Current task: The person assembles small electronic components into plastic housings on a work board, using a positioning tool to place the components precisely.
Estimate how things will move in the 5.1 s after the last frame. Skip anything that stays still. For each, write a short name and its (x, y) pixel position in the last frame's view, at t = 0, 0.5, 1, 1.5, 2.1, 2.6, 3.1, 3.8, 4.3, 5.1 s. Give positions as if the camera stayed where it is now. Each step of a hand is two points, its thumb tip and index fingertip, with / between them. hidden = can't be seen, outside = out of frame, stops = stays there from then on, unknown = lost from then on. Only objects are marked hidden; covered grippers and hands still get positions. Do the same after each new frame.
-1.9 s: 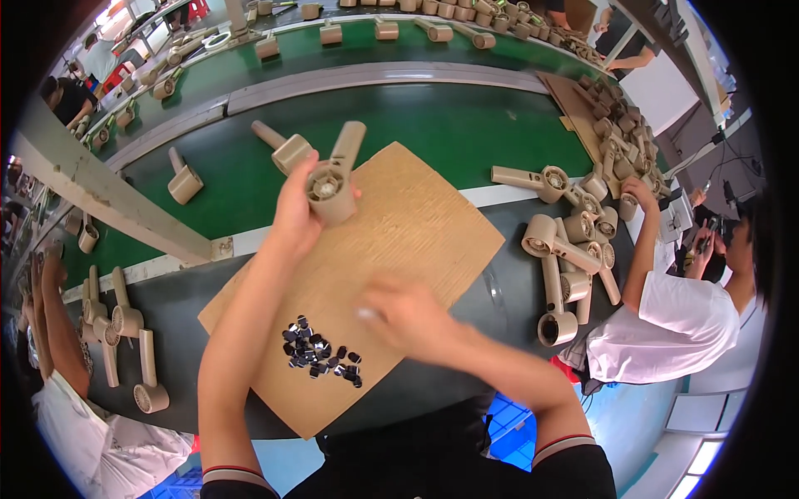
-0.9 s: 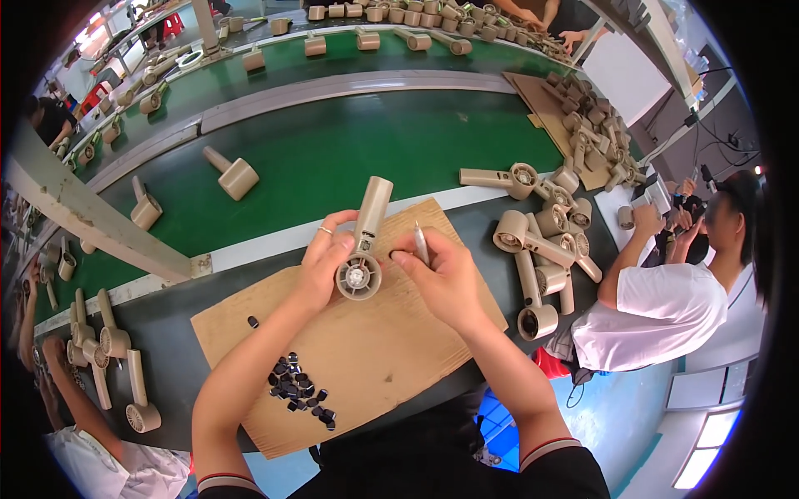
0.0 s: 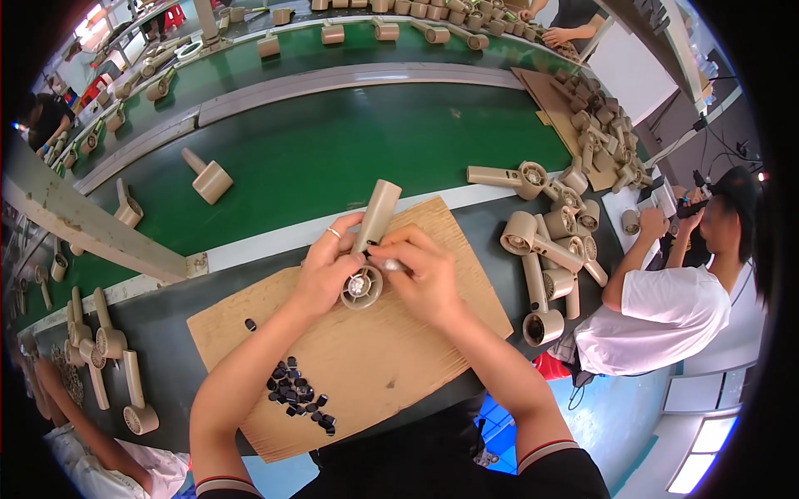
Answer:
slim metal positioning tool: (388, 264) (373, 263) (350, 269) (356, 263) (372, 244) (391, 222) (305, 352) (391, 260) (382, 258) (375, 249)
beige plastic fan housing: (368, 257) (362, 263) (352, 270) (312, 192) (273, 178) (238, 164) stops
beige plastic fan housing: (516, 178) (516, 178) (516, 178) (516, 178) (495, 178) (346, 210) (303, 244) (342, 244) (344, 253) (336, 255)
left hand: (359, 254)/(369, 216) (354, 264)/(368, 218) (334, 269)/(355, 225) (297, 189)/(307, 151) (333, 138)/(345, 124) (323, 156)/(358, 174) (286, 185)/(340, 201) (328, 223)/(335, 196) (334, 237)/(355, 206) (332, 254)/(347, 205)
right hand: (380, 261)/(376, 250) (386, 269)/(392, 264) (363, 279)/(373, 269) (364, 278)/(370, 254) (514, 183)/(513, 167) (382, 226)/(391, 197) (313, 351)/(300, 344) (372, 265)/(372, 242) (373, 255)/(354, 245) (371, 252)/(378, 249)

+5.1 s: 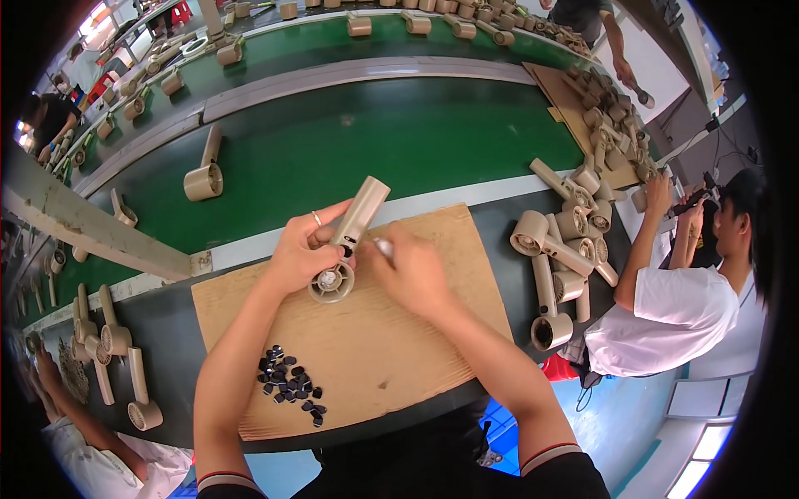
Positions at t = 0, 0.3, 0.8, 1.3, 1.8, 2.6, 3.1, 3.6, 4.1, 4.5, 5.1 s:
slim metal positioning tool: (383, 247) (360, 252) (364, 229) (525, 141) (390, 106) (279, 318) (384, 238) (380, 262) (365, 249) (356, 249) (324, 272)
beige plastic fan housing: (342, 254) (348, 254) (351, 253) (261, 160) (187, 177) stops
beige plastic fan housing: (563, 187) (563, 187) (563, 187) (576, 199) (369, 169) (271, 208) (355, 243) (343, 245) (350, 253) (346, 254) (290, 144)
left hand: (339, 252)/(355, 201) (339, 255)/(357, 203) (322, 243)/(332, 196) (249, 153)/(236, 129) (328, 143)/(380, 150) (245, 166)/(295, 188) (340, 211)/(357, 194) (337, 239)/(347, 187) (342, 250)/(360, 199) (337, 251)/(357, 203) (272, 152)/(271, 116)
right hand: (379, 250)/(386, 247) (376, 257)/(380, 249) (339, 240)/(339, 228) (531, 163)/(533, 162) (354, 131)/(375, 118) (287, 320)/(283, 313) (366, 234)/(364, 225) (371, 252)/(354, 240) (380, 253)/(384, 246) (372, 256)/(378, 248) (446, 96)/(468, 88)

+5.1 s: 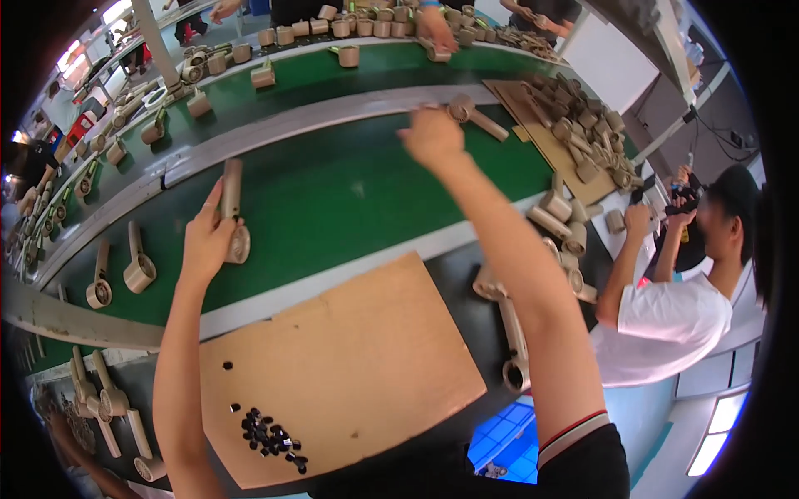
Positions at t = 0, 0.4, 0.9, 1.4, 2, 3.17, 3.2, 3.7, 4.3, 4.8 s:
slim metal positioning tool: (288, 336) (268, 355) (242, 378) (270, 367) (312, 301) (297, 301) (297, 301) (297, 254) hidden hidden
beige plastic fan housing: (235, 222) (94, 317) stops
beige plastic fan housing: (472, 115) (431, 102) (130, 332) (170, 326) (221, 332) (240, 334) (244, 331) (276, 299) (127, 307) (127, 307)
beige plastic fan housing: (489, 283) (489, 283) (489, 283) (489, 283) (489, 283) (489, 283) (489, 283) (489, 283) (316, 296) (249, 275)
left hand: (227, 221)/(222, 183) (233, 243)/(236, 223) (176, 247)/(215, 247) (217, 258)/(232, 237) (266, 284)/(278, 253) (272, 308)/(281, 257) (271, 308)/(280, 257) (264, 264)/(268, 214) (281, 251)/(321, 270) (221, 258)/(248, 261)
right hand: (398, 135)/(421, 122) (445, 108)/(447, 88) (259, 373)/(232, 365) (287, 359)/(274, 349) (296, 298)/(285, 288) (313, 302)/(318, 297) (314, 302)/(319, 297) (286, 273)/(304, 260) (342, 312)/(292, 287) (292, 418)/(279, 407)

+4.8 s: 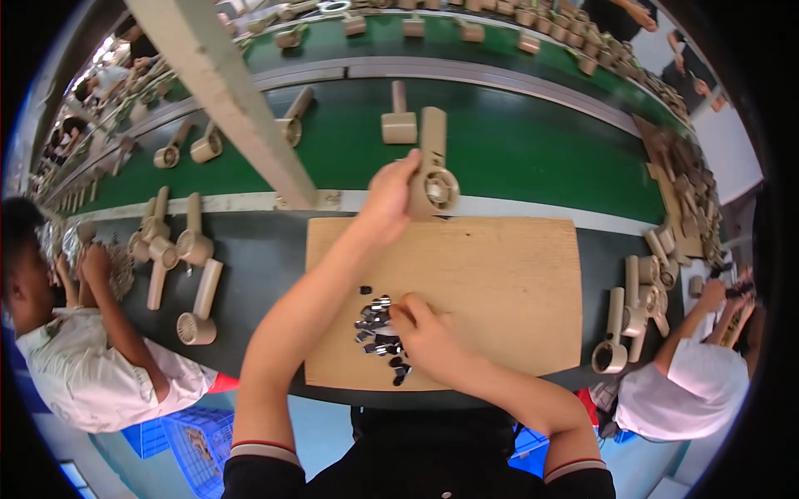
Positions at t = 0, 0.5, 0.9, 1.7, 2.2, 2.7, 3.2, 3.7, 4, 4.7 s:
slim metal positioning tool: hidden (494, 224) (488, 231) (456, 238) (459, 234) (475, 198) (449, 249) (418, 306) (395, 322) (486, 238)
beige plastic fan housing: (433, 175) (454, 221) (456, 221) (454, 228) (457, 227) (471, 218) (411, 131) (390, 132) stops
beige plastic fan housing: (611, 344) (611, 344) (611, 344) (611, 344) (611, 344) (611, 344) (605, 342) (382, 201) (396, 212) (427, 215)
left hand: (407, 150)/(429, 164) (446, 188)/(464, 195) (450, 200)/(467, 193) (444, 228)/(467, 187) (445, 227)/(470, 188) (445, 209)/(459, 167) (393, 123)/(381, 102) (346, 154)/(377, 161) (378, 164)/(406, 174) (430, 191)/(429, 174)
right hand: (404, 327)/(398, 311) (478, 218)/(477, 210) (470, 225)/(469, 213) (471, 242)/(474, 237) (472, 241)/(475, 235) (455, 199)/(458, 195) (599, 360)/(617, 356) (412, 312)/(413, 302) (403, 330)/(402, 319) (465, 236)/(469, 229)

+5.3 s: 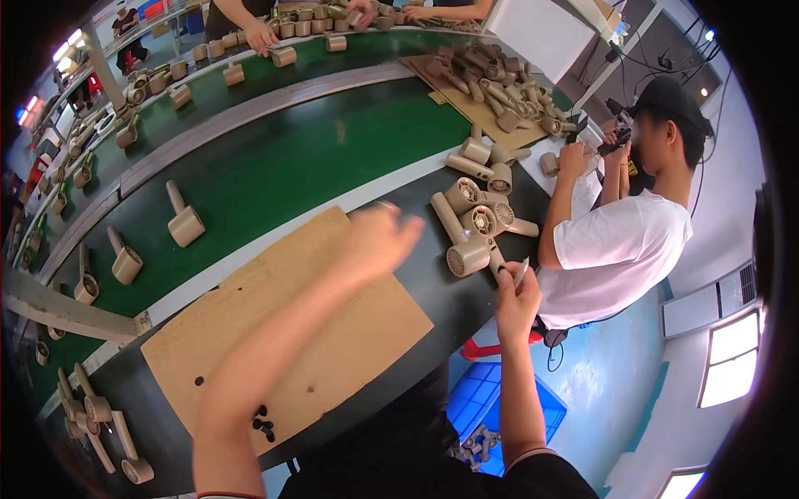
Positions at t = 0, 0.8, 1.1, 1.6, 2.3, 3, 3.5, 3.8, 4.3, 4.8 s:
slim metal positioning tool: (521, 273) (290, 268) (274, 280) (291, 268) (273, 287) (282, 307) (291, 325) (266, 407) (249, 293) (243, 290)
beige plastic fan housing: (462, 247) (254, 282) (241, 287) (238, 291) (238, 296) (168, 234) (128, 265) stops
beige plastic fan housing: (484, 230) (484, 230) (484, 230) (484, 230) (484, 230) (466, 224) (225, 283) (193, 284) (215, 305) (216, 305)
left hand: (415, 224)/(394, 214) (245, 264)/(261, 257) (239, 277)/(252, 262) (250, 287)/(256, 253) (251, 291)/(262, 257) (158, 206)/(153, 201) (209, 250)/(243, 248) (175, 261)/(200, 255) (205, 275)/(227, 260) (212, 279)/(232, 261)
right hand: (503, 271)/(502, 269) (274, 271)/(271, 264) (261, 285)/(257, 277) (270, 282)/(262, 281) (292, 290)/(293, 282) (472, 224)/(485, 210) (297, 318)/(265, 308) (274, 391)/(253, 395) (245, 297)/(229, 285) (243, 296)/(229, 285)

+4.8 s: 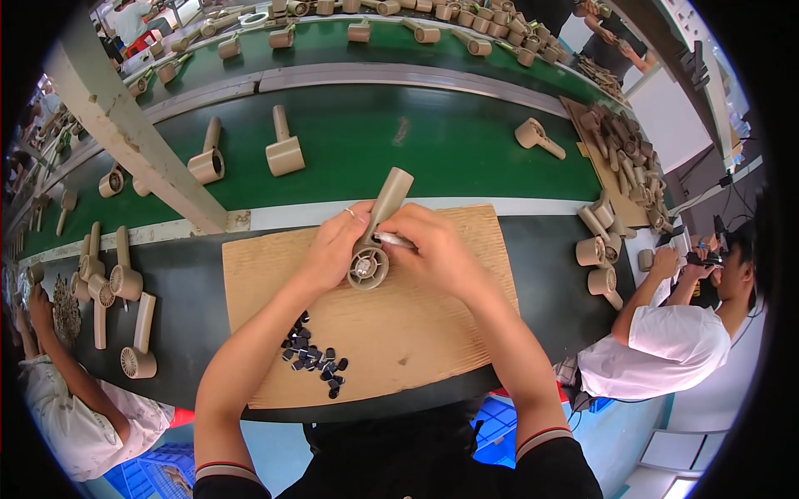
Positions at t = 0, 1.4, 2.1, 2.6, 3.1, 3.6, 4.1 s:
slim metal positioning tool: (395, 240) (378, 254) (499, 206) (583, 254) (339, 363) (422, 242) (407, 247)
beige plastic fan housing: (376, 242) (377, 253) (421, 186) (317, 130) stops
beige plastic fan housing: (591, 252) (591, 252) (591, 252) (563, 263) (301, 187) (365, 229) (375, 244)
left hand: (362, 213)/(383, 206) (366, 254)/(388, 214) (395, 176)/(409, 149) (411, 205)/(412, 218) (288, 151)/(319, 169) (347, 193)/(369, 199) (364, 229)/(377, 200)
right hand: (389, 246)/(384, 228) (392, 265)/(398, 259) (492, 211)/(503, 208) (560, 275)/(579, 269) (345, 368)/(341, 359) (397, 242)/(395, 234) (386, 244)/(385, 235)

